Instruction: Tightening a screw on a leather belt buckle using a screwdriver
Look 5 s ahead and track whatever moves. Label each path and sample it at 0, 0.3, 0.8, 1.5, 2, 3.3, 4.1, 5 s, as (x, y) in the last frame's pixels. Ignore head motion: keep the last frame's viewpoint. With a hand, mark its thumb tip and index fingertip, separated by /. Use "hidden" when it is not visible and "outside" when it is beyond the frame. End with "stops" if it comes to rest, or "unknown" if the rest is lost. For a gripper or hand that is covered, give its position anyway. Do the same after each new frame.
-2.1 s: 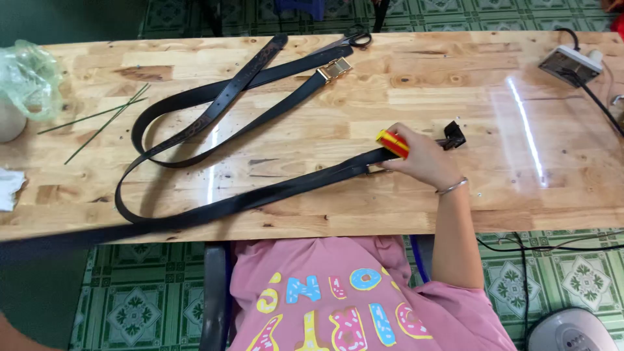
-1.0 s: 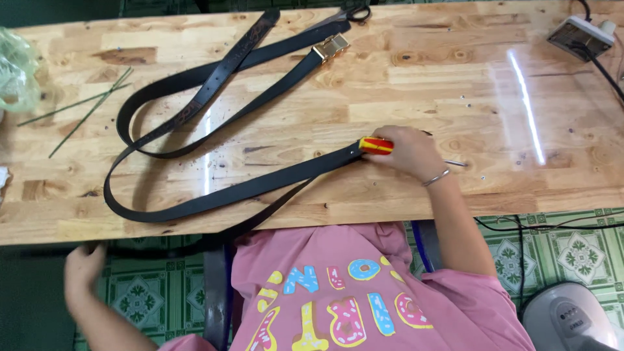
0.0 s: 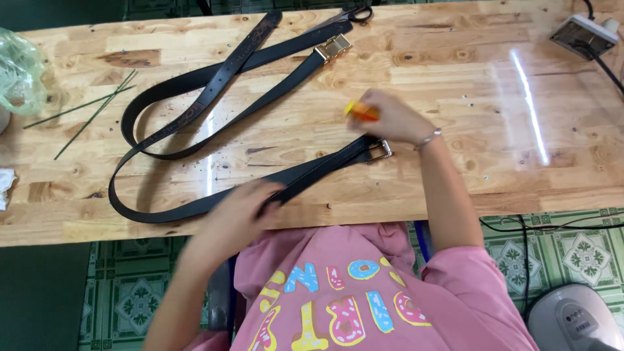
yellow and red screwdriver: (369, 114) (467, 93) (392, 90) (379, 102) (378, 104) stops
textured black belt with black buckle: (288, 193) (252, 215) (243, 202) (242, 205) stops
left hand: (275, 208)/(280, 188) (383, 154)/(365, 120) (331, 142)/(321, 129) (327, 144)/(317, 132) (325, 144)/(317, 130) (327, 147)/(324, 132) stops
right hand: (350, 125)/(359, 121) (495, 45)/(462, 66) (400, 70)/(398, 78) (393, 78)/(387, 88) (392, 77)/(385, 90) (374, 84)/(377, 94) (374, 86)/(375, 97) (377, 81)/(379, 92)

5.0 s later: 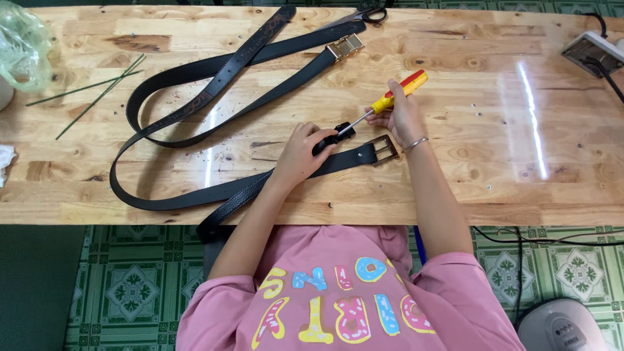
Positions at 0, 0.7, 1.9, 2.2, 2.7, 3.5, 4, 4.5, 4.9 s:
yellow and red screwdriver: (383, 103) (388, 103) (390, 105) (390, 105) (388, 106) (389, 105) (398, 101) (427, 97) (397, 98)
textured black belt with black buckle: (242, 198) (217, 219) (215, 220) (214, 221) (214, 220) (236, 203) (236, 201) (242, 201) (244, 201)
left hand: (333, 144)/(335, 132) (333, 149)/(333, 135) (331, 150)/(331, 136) (330, 150)/(328, 139) (328, 151)/(324, 139) (328, 149)/(328, 138) (329, 148)/(330, 136) (333, 147)/(337, 135) (333, 146)/(334, 128)
right hand: (389, 81)/(389, 92) (395, 80)/(395, 90) (393, 89)/(404, 76) (394, 88)/(404, 77) (392, 87)/(402, 76) (394, 86)/(403, 76) (416, 79)/(416, 78) (449, 79)/(435, 82) (408, 78)/(410, 87)

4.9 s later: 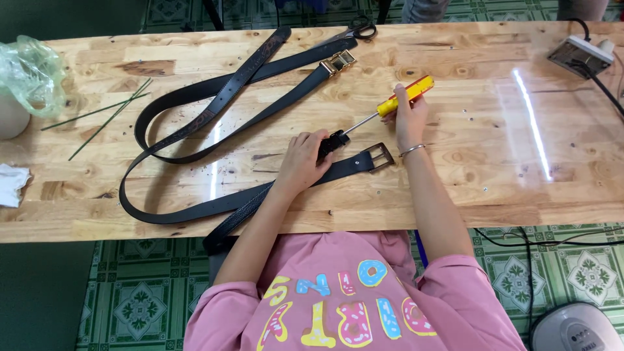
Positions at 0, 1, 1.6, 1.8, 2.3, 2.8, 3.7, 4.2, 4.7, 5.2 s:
yellow and red screwdriver: (389, 105) (371, 114) (380, 109) (378, 114) (374, 114) (379, 116) (373, 115) (379, 115) (382, 113) (386, 104)
right hand: (398, 86)/(401, 94) (375, 95)/(379, 97) (385, 91)/(388, 89) (381, 97)/(388, 91) (377, 97)/(382, 93) (386, 99)/(388, 93) (380, 97)/(383, 91) (385, 95)/(388, 88) (391, 93)/(393, 87) (398, 87)/(393, 93)

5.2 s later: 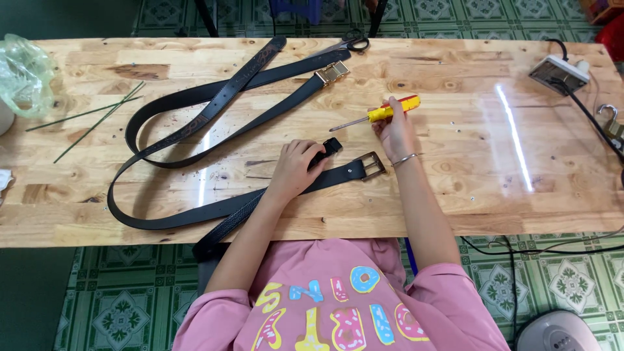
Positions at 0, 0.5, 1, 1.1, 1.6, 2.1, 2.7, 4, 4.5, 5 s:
textured black belt with black buckle: (239, 216) (237, 216) (236, 218) (236, 218) (236, 217) (238, 215) (236, 217) (227, 222) stops

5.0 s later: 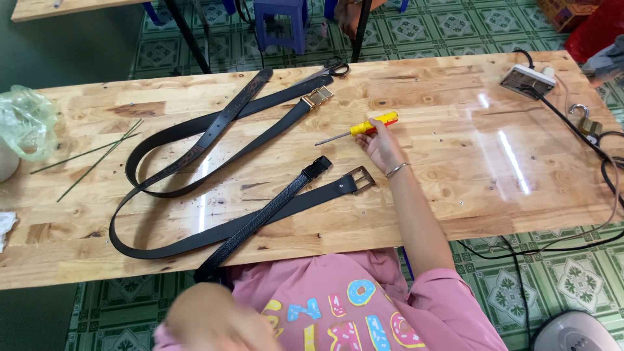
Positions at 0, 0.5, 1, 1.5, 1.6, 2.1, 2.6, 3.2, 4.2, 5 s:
yellow and red screwdriver: (360, 129) (358, 128) (359, 129) (363, 131) (360, 130) (351, 137) stops
left hand: (237, 270)/(217, 280) (279, 138)/(263, 122) (304, 158)/(303, 144) (289, 153)/(296, 141) (290, 150)/(296, 142) (302, 156)/(303, 156) stops
right hand: (369, 119)/(364, 123) (367, 120)/(365, 123) (368, 119)/(362, 124) (370, 117)/(365, 122) (368, 117)/(363, 122) (356, 124)/(357, 125) stops

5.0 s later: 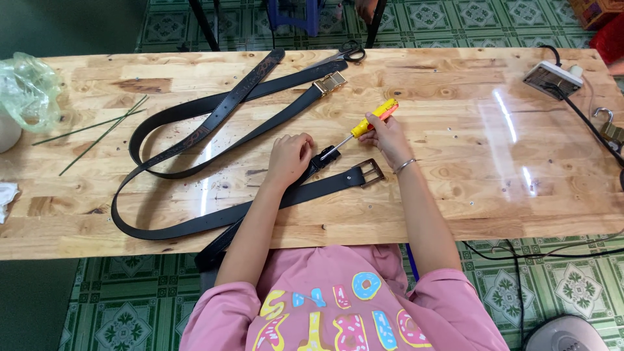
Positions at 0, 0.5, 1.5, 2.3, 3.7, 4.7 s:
yellow and red screwdriver: (361, 128) (364, 126) (362, 127) (363, 130) (392, 138) (388, 135)
left hand: (310, 145)/(312, 146) (310, 147)/(312, 147) (318, 156)/(312, 142) (323, 166)/(319, 156) stops
right hand: (366, 115)/(371, 117) (370, 115)/(373, 115) (367, 115)/(372, 115) (368, 120)/(370, 120) (421, 109)/(398, 111) (414, 106)/(391, 111)

